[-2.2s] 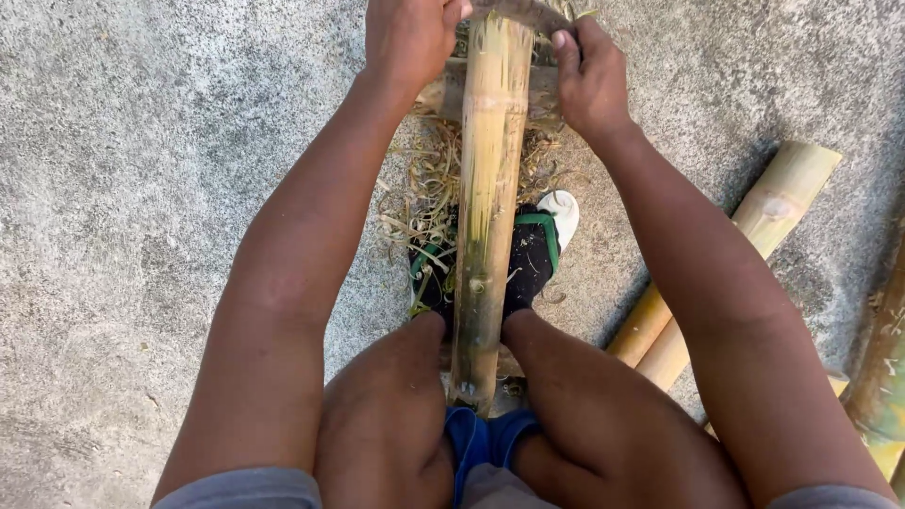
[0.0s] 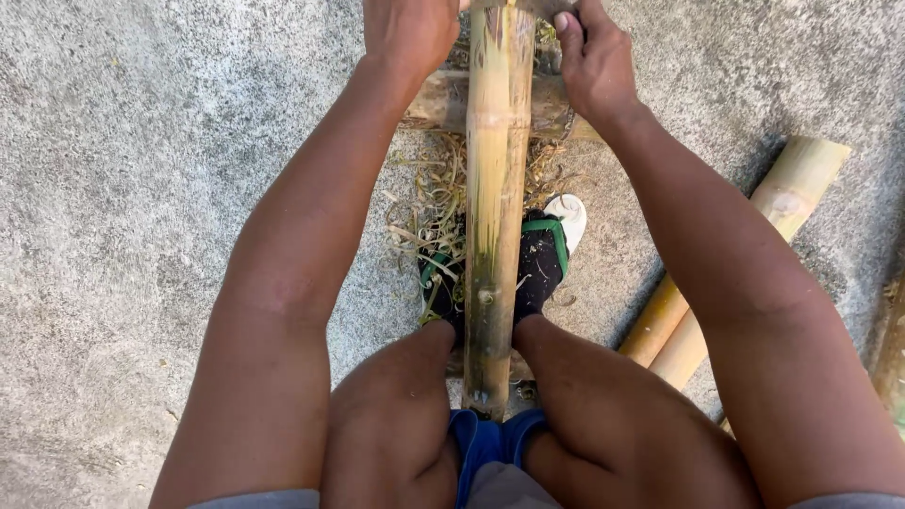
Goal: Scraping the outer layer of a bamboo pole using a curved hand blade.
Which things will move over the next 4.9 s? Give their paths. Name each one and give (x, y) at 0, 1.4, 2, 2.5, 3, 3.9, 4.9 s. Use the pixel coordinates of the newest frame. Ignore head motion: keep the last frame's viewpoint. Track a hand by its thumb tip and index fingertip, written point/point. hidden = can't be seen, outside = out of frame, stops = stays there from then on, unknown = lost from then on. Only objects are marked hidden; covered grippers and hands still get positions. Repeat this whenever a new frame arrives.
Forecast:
curved metal hand blade: (532, 3) (508, 5) (502, 276) (499, 60) (507, 7) (505, 151) (549, 10)
right hand: (563, 14)/(559, 26) (557, 8)/(557, 20) (545, 274)/(548, 284) (547, 64)/(549, 80) (549, 24)/(551, 39) (548, 162)/(556, 179) (574, 6)/(567, 29)

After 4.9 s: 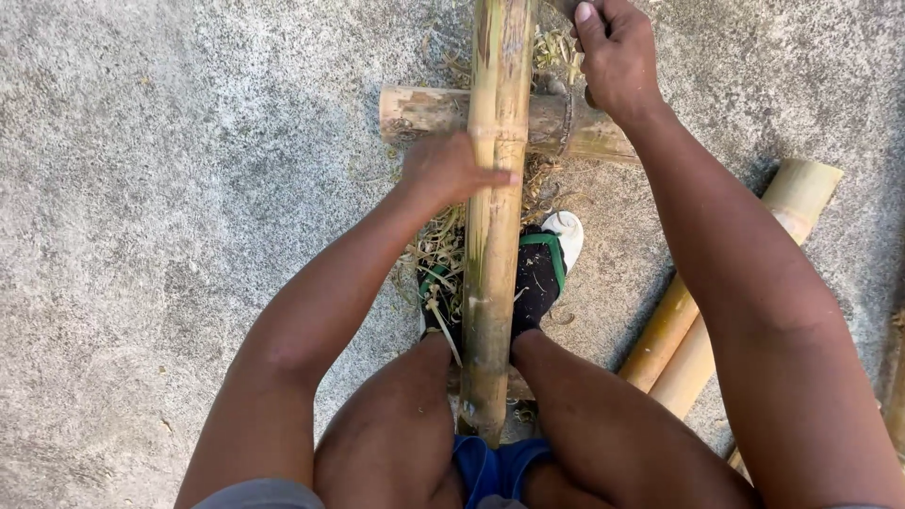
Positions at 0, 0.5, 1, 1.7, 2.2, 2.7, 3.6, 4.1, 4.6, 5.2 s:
curved metal hand blade: (559, 6) (544, 5) (531, 4) (500, 239) (527, 26) (515, 123) (496, 274) (519, 4) (527, 48) (506, 240)
right hand: (583, 2)/(576, 25) outside/(568, 14) (578, 10)/(567, 30) (536, 247)/(538, 260) (570, 36)/(580, 55) outside/(575, 16) (537, 261)/(545, 272) (561, 12)/(563, 20) (571, 56)/(566, 76) (543, 238)/(542, 247)

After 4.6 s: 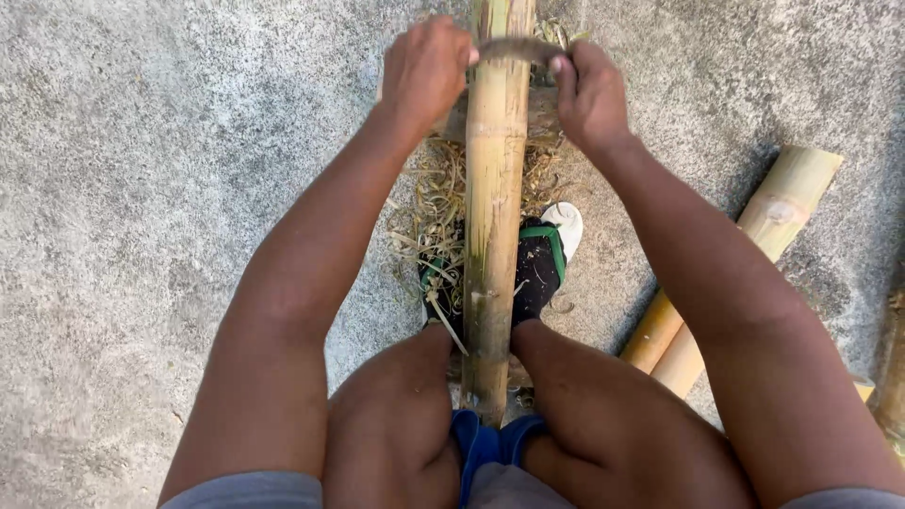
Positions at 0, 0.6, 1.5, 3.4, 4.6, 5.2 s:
curved metal hand blade: (520, 48) (507, 234) (517, 11) hidden (601, 79) (567, 35)
long scraped bamboo pole: (493, 208) (493, 208) (493, 208) (493, 208) (499, 233) (516, 233)
left hand: (463, 45)/(458, 56) (465, 228)/(460, 240) unknown
right hand: (562, 54)/(558, 73) (544, 231)/(543, 240) (556, 18)/(555, 24) (563, 37)/(563, 54) (613, 128)/(598, 145) (608, 55)/(603, 77)

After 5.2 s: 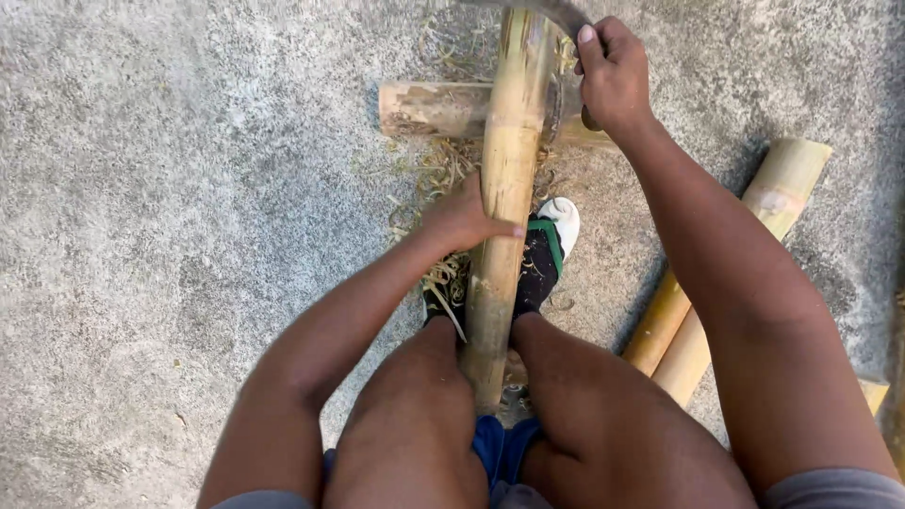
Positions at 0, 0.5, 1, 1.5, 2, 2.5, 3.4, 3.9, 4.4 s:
curved metal hand blade: (544, 7) outside (542, 5) (508, 226) (550, 1) (543, 23) (516, 158) (535, 42) (532, 15)
long scraped bamboo pole: (505, 209) (500, 190) stops
left hand: (520, 223)/(478, 163) outside/(482, 0) unknown
right hand: (586, 24)/(583, 47) (573, 9)/(576, 29) (575, 18)/(565, 32) (541, 217)/(546, 236) (574, 10)/(574, 30) (574, 35)/(575, 52) (548, 168)/(551, 183) (572, 50)/(577, 66) (570, 22)/(574, 38)

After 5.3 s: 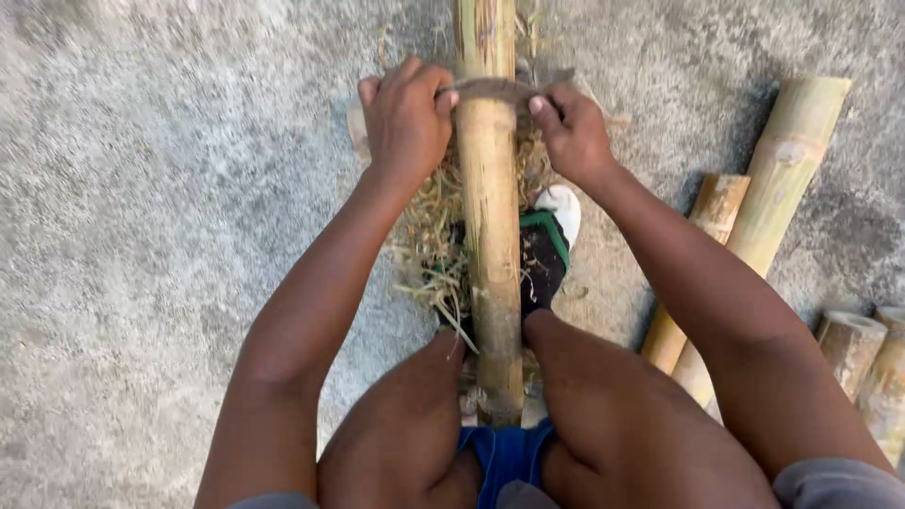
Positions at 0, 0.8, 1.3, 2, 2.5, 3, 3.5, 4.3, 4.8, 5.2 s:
curved metal hand blade: (498, 89) (488, 12) (487, 10) (491, 120) (503, 196) (491, 71) (498, 23) (498, 100) (504, 253) (502, 93)
long scraped bamboo pole: (492, 206) (492, 225) (492, 221) (492, 221) (492, 221) (492, 221) (492, 221) (492, 221) (492, 221) (493, 238)
left hand: (451, 91)/(447, 88) (483, 143)/(452, 143) (436, 8)/(432, 15) (442, 129)/(445, 134) (458, 200)/(458, 205) (438, 81)/(439, 96) (445, 20)/(438, 25) (448, 107)/(450, 123) (459, 257)/(460, 266) (477, 203)/(424, 174)
right hand: (536, 102)/(535, 114) (536, 21)/(542, 42) (527, 11)/(529, 13) (526, 132)/(541, 148) (537, 198)/(538, 212) (531, 70)/(540, 87) (541, 28)/(542, 41) (535, 108)/(551, 121) (539, 271)/(545, 277) (556, 124)/(568, 114)

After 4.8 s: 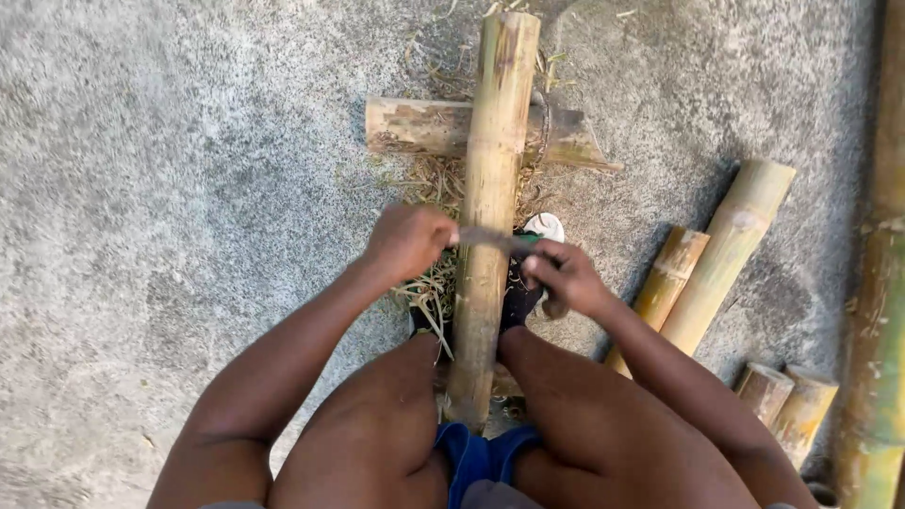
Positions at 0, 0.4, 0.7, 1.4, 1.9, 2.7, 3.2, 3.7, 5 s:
curved metal hand blade: (495, 239) (520, 81) (488, 89) (505, 61) (500, 112) (651, 4) (531, 64) hidden (513, 108)
left hand: (450, 235)/(449, 246) (481, 183)/(432, 146) (509, 187)/(460, 162) (520, 189)/(470, 161) (525, 191)/(473, 161) (529, 193)/(478, 159) stops
right hand: (526, 261)/(529, 268) (567, 121)/(578, 114) (535, 94)/(554, 93) (558, 62)/(561, 73) (541, 97)/(547, 105) (647, 5)/(658, 27) (583, 83)/(592, 80) unknown

